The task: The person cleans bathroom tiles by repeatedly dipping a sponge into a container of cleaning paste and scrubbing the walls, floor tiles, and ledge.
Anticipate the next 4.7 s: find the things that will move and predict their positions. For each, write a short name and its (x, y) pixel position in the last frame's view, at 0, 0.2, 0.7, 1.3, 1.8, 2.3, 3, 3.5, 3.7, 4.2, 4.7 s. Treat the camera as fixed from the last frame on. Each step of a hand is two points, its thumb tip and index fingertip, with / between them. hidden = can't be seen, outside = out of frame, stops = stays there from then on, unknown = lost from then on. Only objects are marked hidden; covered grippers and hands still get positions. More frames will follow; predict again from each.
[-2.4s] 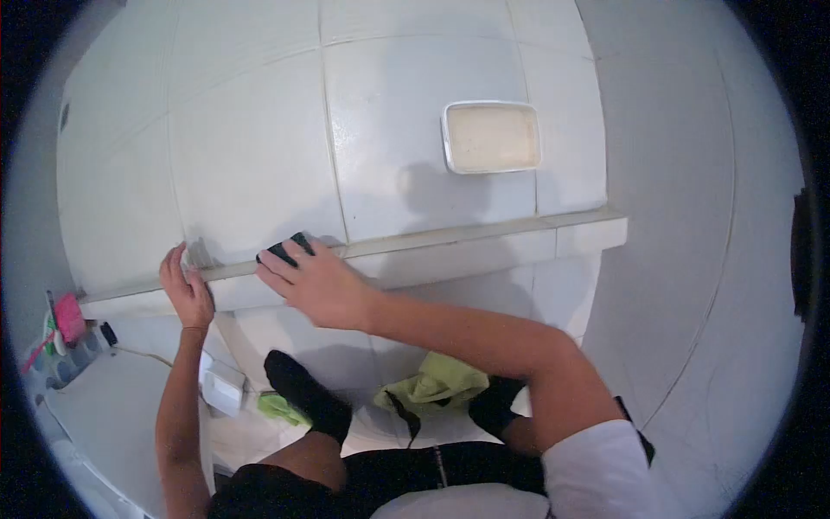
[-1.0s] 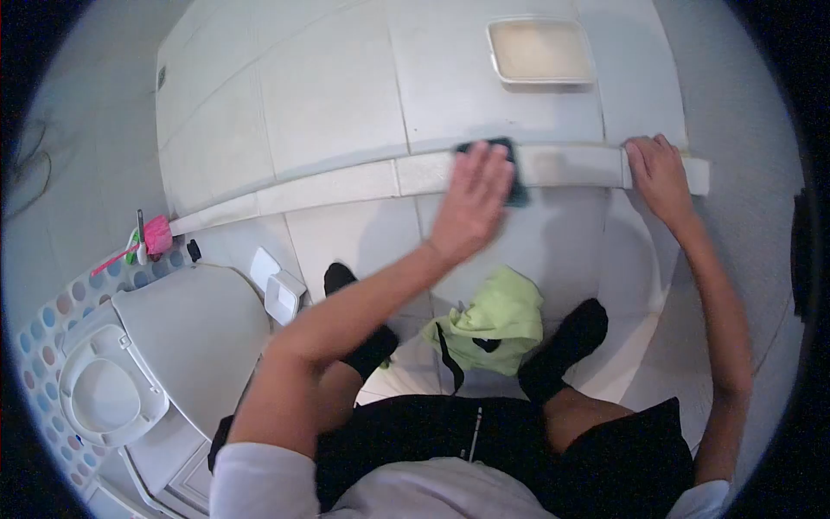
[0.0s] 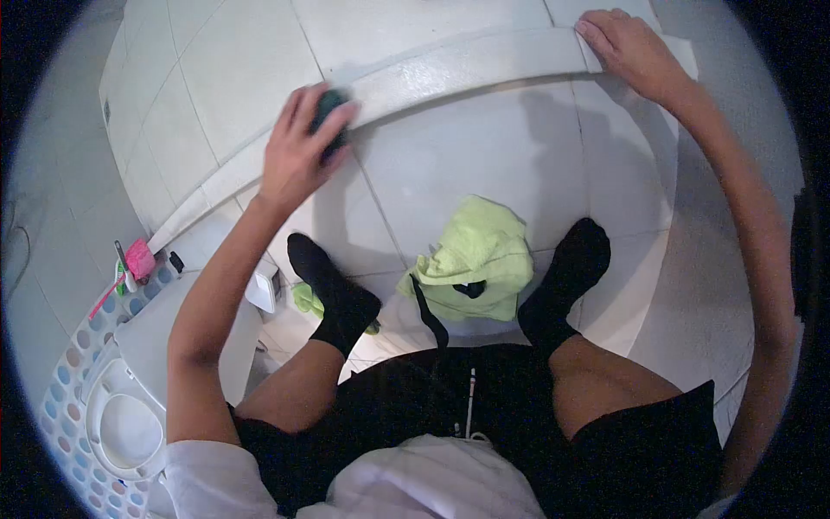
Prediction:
dark green scouring sponge: (331, 119) (351, 146) (311, 158) (311, 155) (233, 206) (298, 179) (471, 130) (607, 14) outside outside outside
left hand: (345, 144)/(354, 102) (338, 168)/(357, 134) (311, 187)/(332, 161) (303, 186)/(321, 167) (239, 219)/(232, 213) (300, 205)/(292, 171) (442, 115)/(449, 98) (442, 8)/outside outside outside outside
right hand: (589, 31)/(592, 27) (598, 37)/(601, 33) (599, 37)/(604, 35) (598, 33)/(601, 28) (595, 30)/(596, 23) (600, 37)/(597, 21) (582, 14)/(569, 15) (615, 10)/(593, 6) outside outside outside

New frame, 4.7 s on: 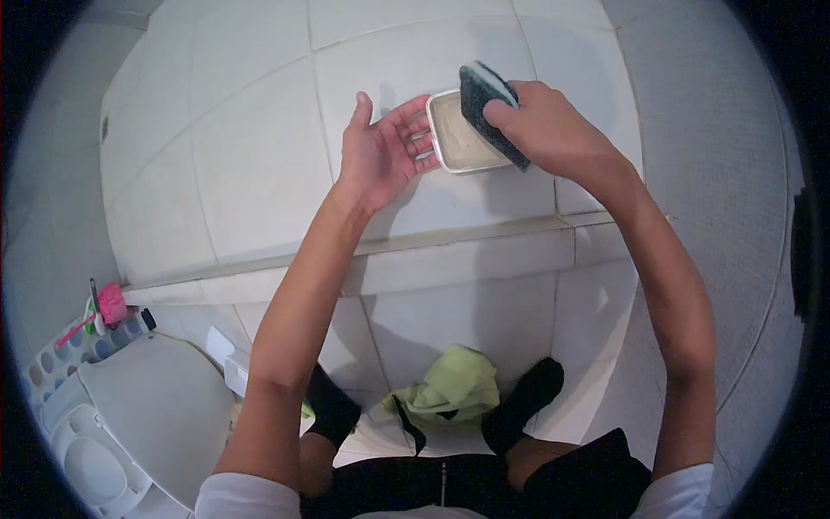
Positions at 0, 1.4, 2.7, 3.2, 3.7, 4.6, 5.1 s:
dark green scouring sponge: (492, 112) (641, 247) (606, 70) outside (590, 15) (530, 10) outside
left hand: (361, 94)/(435, 101) (372, 125)/(393, 123) (355, 174)/(316, 115) (352, 196)/(314, 119) stops
right hand: (478, 127)/(481, 117) (627, 266)/(641, 236) (628, 105)/(617, 72) (573, 12)/outside (593, 34)/(583, 9) (534, 44)/(505, 24) outside

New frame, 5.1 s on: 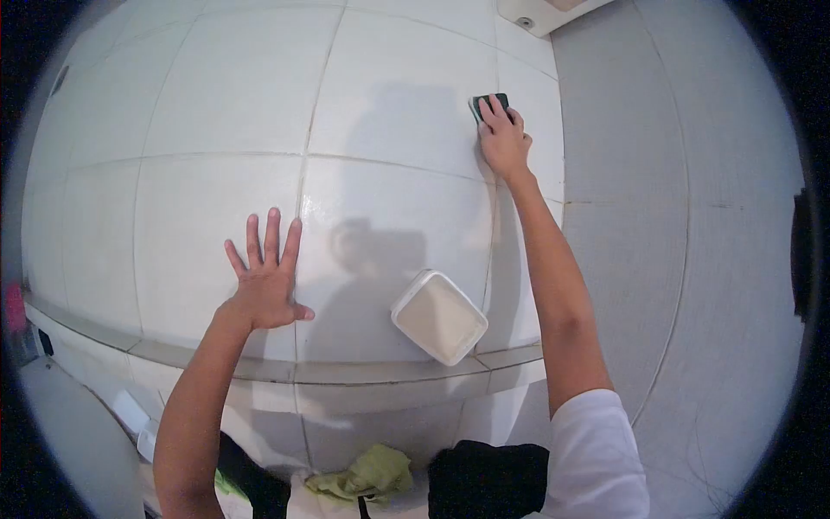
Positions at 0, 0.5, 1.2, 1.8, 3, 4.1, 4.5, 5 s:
dark green scouring sponge: (490, 110) (305, 82) (341, 78) (678, 204) hidden hidden (730, 94) (738, 73)
right hand: (471, 128)/(465, 104) (302, 113)/(310, 83) (352, 97)/(341, 75) (640, 231)/(662, 199) (776, 255)/(791, 229) unknown

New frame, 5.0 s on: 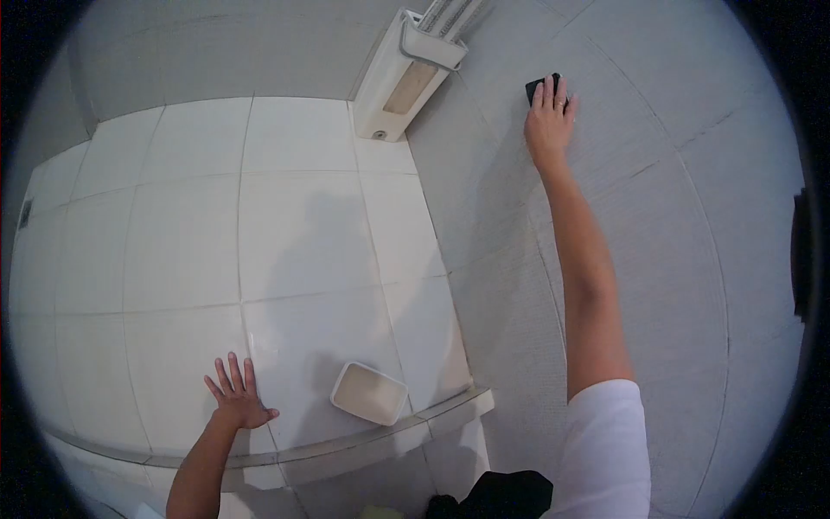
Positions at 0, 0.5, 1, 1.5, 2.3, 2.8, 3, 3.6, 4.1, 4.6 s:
dark green scouring sponge: (546, 91) (482, 341) (437, 290) (439, 335) (456, 393) (447, 378) (439, 375) (389, 401) (451, 392) (440, 302)
left hand: (281, 414)/(242, 363) (280, 414)/(243, 362) (278, 414)/(241, 359) (277, 415)/(242, 359) (275, 414)/(243, 356) (275, 414)/(243, 356) (273, 413)/(243, 356) (273, 413)/(244, 356) (272, 413)/(244, 355) (264, 412)/(239, 356)
right hand: (531, 114)/(536, 89) (476, 350)/(474, 331) (425, 304)/(436, 284) (427, 351)/(429, 326) (451, 403)/(456, 393) (461, 377)/(442, 366) (448, 378)/(431, 366) (409, 415)/(396, 396) (450, 392)/(444, 389) (441, 327)/(447, 300)

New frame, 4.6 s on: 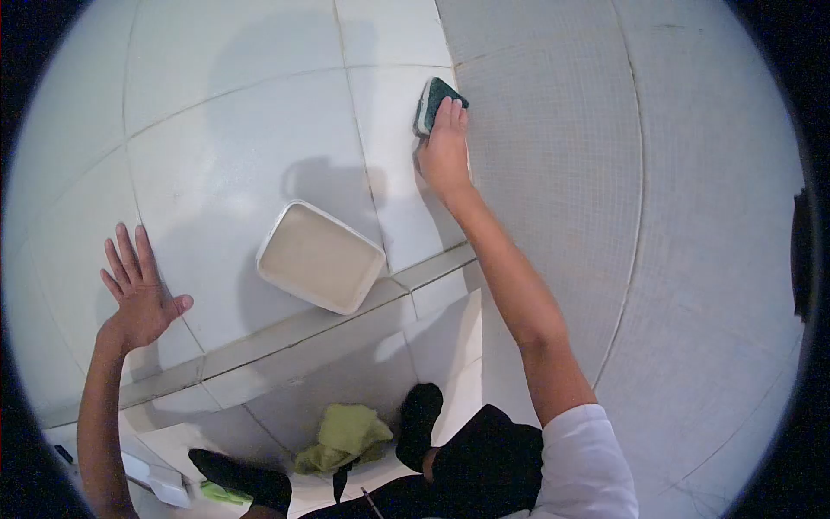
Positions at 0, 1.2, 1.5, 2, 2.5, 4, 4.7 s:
dark green scouring sponge: (440, 108) (417, 35) outside outside outside (248, 42) (271, 68)
right hand: (438, 146)/(452, 105) (423, 46)/(429, 37) (422, 28)/outside (411, 1)/outside (412, 7)/outside (273, 40)/(258, 24) (280, 75)/(262, 54)

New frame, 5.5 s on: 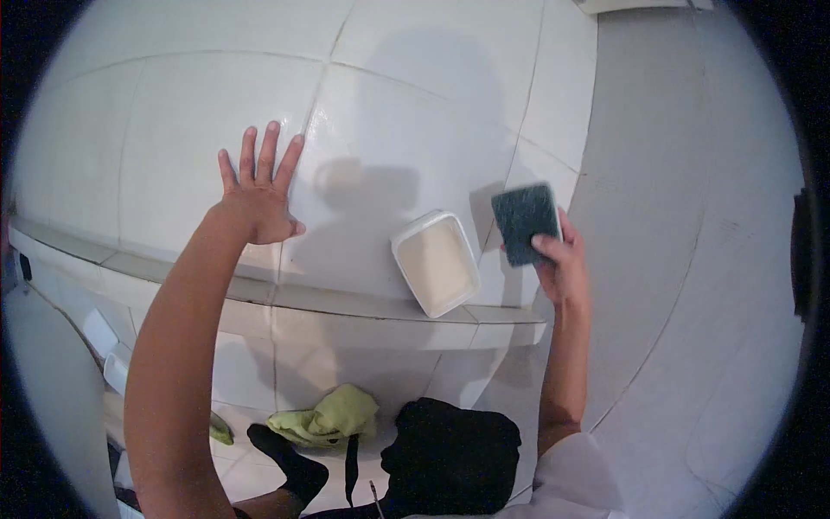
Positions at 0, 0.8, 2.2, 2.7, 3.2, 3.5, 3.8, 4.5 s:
dark green scouring sponge: (527, 224) (506, 239) (492, 288) (465, 292) (425, 262) (497, 281) (521, 154) (515, 76)
right hand: (537, 234)/(532, 201) (508, 255)/(521, 226) (502, 305)/(499, 276) (479, 310)/(479, 272) (438, 293)/(424, 261) (501, 294)/(493, 261) (520, 174)/(524, 141) (497, 102)/(492, 72)

